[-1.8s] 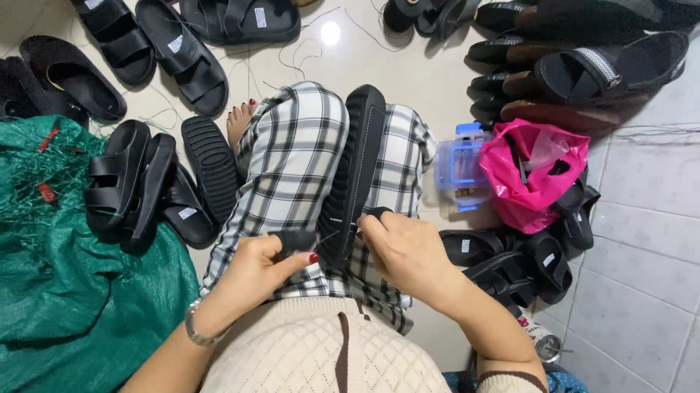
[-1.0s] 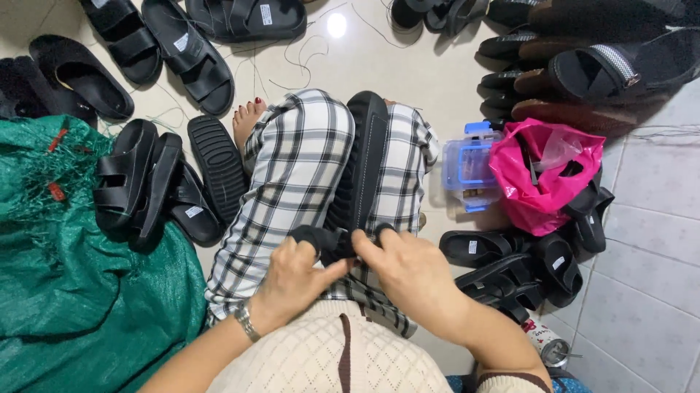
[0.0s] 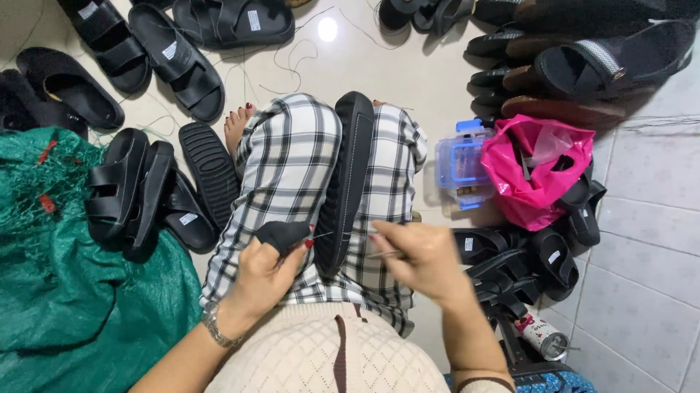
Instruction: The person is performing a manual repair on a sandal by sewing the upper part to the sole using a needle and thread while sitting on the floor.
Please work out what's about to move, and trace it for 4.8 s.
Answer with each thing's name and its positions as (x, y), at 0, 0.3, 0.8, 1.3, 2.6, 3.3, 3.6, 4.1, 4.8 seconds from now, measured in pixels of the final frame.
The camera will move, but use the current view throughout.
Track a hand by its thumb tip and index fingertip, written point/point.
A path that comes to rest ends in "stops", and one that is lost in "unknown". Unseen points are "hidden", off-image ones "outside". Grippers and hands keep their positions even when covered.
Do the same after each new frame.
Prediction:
black sandal with stitched sole: (347, 183) (347, 183) (347, 183) (347, 183) (347, 183) (341, 196) (337, 196) (342, 195) (345, 198)
wooden-handled sewing awl: (400, 250) (388, 255) (544, 218) (408, 227) hidden (376, 250) (375, 251) (360, 254) (358, 247)
thin sewing thread: (328, 234) (331, 233) (326, 231) (340, 236) hidden (321, 255) (320, 255) (317, 258) (326, 246)
left hand: (305, 244)/(305, 232) (302, 242)/(299, 232) (184, 220)/(168, 208) (312, 276)/(330, 258) (294, 287)/(279, 277) (324, 281)/(330, 195) (328, 281)/(330, 200) (329, 280)/(332, 205) (320, 263)/(322, 245)
right hand: (381, 241)/(374, 230) (392, 246)/(377, 242) (526, 204)/(528, 177) (388, 237)/(388, 242) (397, 234)/(399, 200) (378, 261)/(350, 242) (383, 266)/(347, 241) (367, 269)/(344, 245) (362, 257)/(357, 248)

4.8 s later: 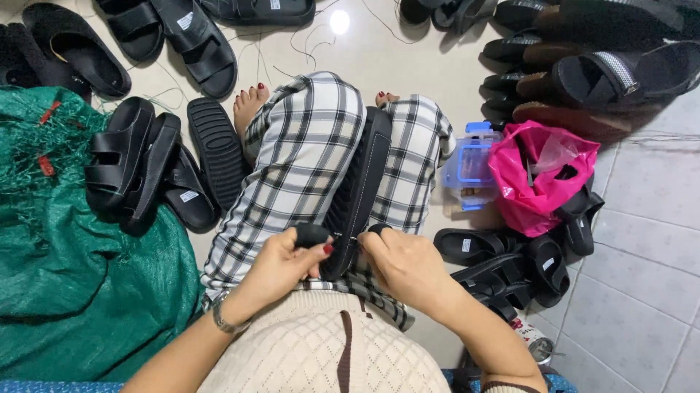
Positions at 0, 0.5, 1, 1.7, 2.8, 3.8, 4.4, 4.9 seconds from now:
wooden-handled sewing awl: (370, 241) (384, 256) (400, 272) (399, 249) hidden (376, 242) (374, 238) (385, 248)
left hand: (329, 254)/(332, 236) (335, 264)/(316, 214) (348, 269)/(334, 206) (295, 241)/(272, 234) (238, 205)/(217, 167) (343, 266)/(353, 186) (334, 249)/(336, 232) (341, 268)/(317, 218)
right hand: (373, 251)/(368, 242) (421, 279)/(402, 242) (400, 274)/(386, 264) (396, 246)/(389, 222) (392, 254)/(371, 226) (380, 253)/(359, 234) (373, 240)/(372, 233) (408, 275)/(396, 234)

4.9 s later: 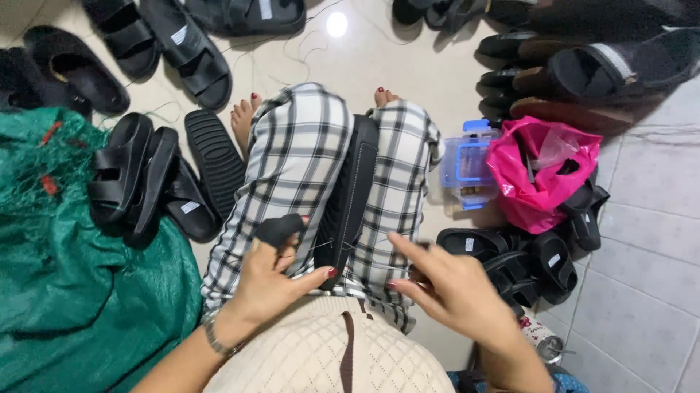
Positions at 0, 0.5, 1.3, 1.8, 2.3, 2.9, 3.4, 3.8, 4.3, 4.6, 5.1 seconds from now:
wooden-handled sewing awl: (378, 253) (391, 264) (385, 248) (402, 231) (395, 233) (387, 235) (372, 241) (385, 244) (365, 229) (380, 236) (408, 248)
thin sewing thread: (326, 243) (355, 245) (334, 234) (349, 241) (330, 241) (329, 243) (325, 242) (322, 243) (333, 232) (347, 230) (350, 237)
left hand: (336, 273)/(310, 224) (346, 271)/(332, 215) (288, 238)/(272, 226) (315, 258)/(285, 267) (182, 209)/(151, 205) (336, 271)/(343, 184) (341, 271)/(347, 189) (310, 252)/(303, 243) (336, 257)/(328, 241) (342, 259)/(321, 220) (343, 266)/(320, 205)
right hand: (401, 279)/(388, 238) (380, 272)/(380, 271) (386, 245)/(379, 222) (377, 236)/(382, 240) (405, 233)/(387, 213) (388, 248)/(359, 227) (379, 257)/(356, 232) (429, 231)/(411, 243) (369, 238)/(364, 223) (425, 261)/(420, 255) (379, 262)/(381, 264)

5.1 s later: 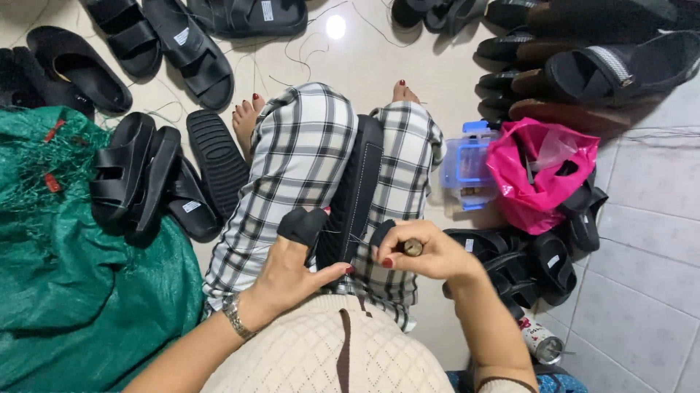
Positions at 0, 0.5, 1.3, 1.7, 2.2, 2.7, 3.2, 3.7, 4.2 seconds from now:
black sandal with stitched sole: (354, 196) (352, 198) (352, 198) (352, 198) (352, 198) (347, 205) (352, 209) stops
wooden-handled sewing awl: (411, 248) (375, 255) (418, 240) (416, 225) (400, 211) (366, 209) (379, 228) (392, 247) (380, 251)
thin sewing thread: (354, 238) (340, 233) (351, 231) (349, 239) (346, 243) (344, 247) (342, 250) (334, 253) hidden
left hand: (348, 267)/(324, 207) (302, 237)/(296, 227) (218, 251)/(207, 239) (320, 291)/(307, 298) (319, 280)/(290, 298) (342, 283)/(309, 275) (226, 208)/(198, 194) (333, 284)/(343, 190) (335, 282)/(346, 199)
right hand: (383, 262)/(385, 264) (386, 236)/(384, 243) (393, 247)/(391, 252) (388, 221)/(384, 228) (371, 194)/(369, 205) (336, 204)/(350, 202) (415, 252)/(396, 224) (393, 261)/(364, 239) (389, 272)/(359, 241)

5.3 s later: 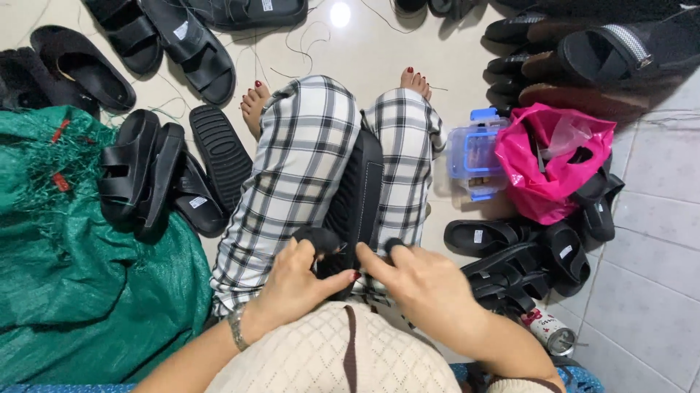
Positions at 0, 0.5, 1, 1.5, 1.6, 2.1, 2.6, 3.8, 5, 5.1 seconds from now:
wooden-handled sewing awl: (384, 257) (402, 253) (396, 256) (549, 209) (485, 230) (420, 228) hidden (382, 237) (414, 248) (415, 234)
thin sewing thread: hidden (357, 249) (352, 245) (346, 240) (346, 233) (357, 245) (351, 244) (341, 234) (360, 242) (362, 241)
left hand: (352, 276)/(331, 243) (353, 282)/(336, 214) (365, 283)/(337, 246) (182, 189)/(155, 167) (209, 199)/(187, 181) (337, 267)/(327, 233) (215, 207)/(203, 224) (342, 262)/(331, 214) (347, 277)/(332, 207) (347, 275)/(333, 207)
right hand: (397, 266)/(368, 249) (376, 269)/(379, 270) (396, 258)/(402, 250) (532, 205)/(540, 181) (472, 223)/(476, 197) (399, 234)/(397, 238) (434, 218)/(426, 192) (380, 245)/(375, 229) (379, 259)/(381, 259) (380, 250)/(386, 243)

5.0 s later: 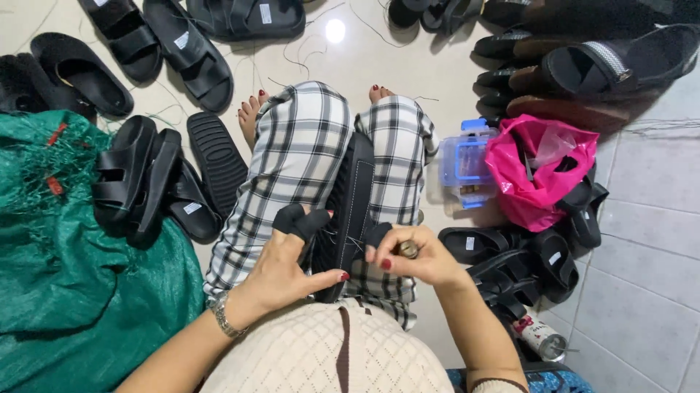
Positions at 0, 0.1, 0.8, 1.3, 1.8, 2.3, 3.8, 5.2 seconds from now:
wooden-handled sewing awl: (408, 249) (409, 236) (398, 242) (536, 219) (416, 224) (459, 195) (368, 227) (399, 241)
thin sewing thread: (355, 243) (358, 242) (361, 236) (345, 232) (351, 236) (348, 232) (332, 238) (358, 237)
left hand: (343, 278)/(328, 209) (343, 275)/(329, 209) (349, 274)/(333, 219) (205, 204)/(191, 206) (320, 265)/(330, 236) (237, 243)/(235, 247) (309, 266)/(317, 260) (350, 275)/(335, 211)
right hand: (373, 259)/(376, 259) (375, 251)/(381, 244) (382, 249)/(376, 240) (518, 207)/(523, 188) (398, 234)/(397, 237) (433, 198)/(436, 174) (372, 238)/(374, 232) (379, 249)/(386, 231)

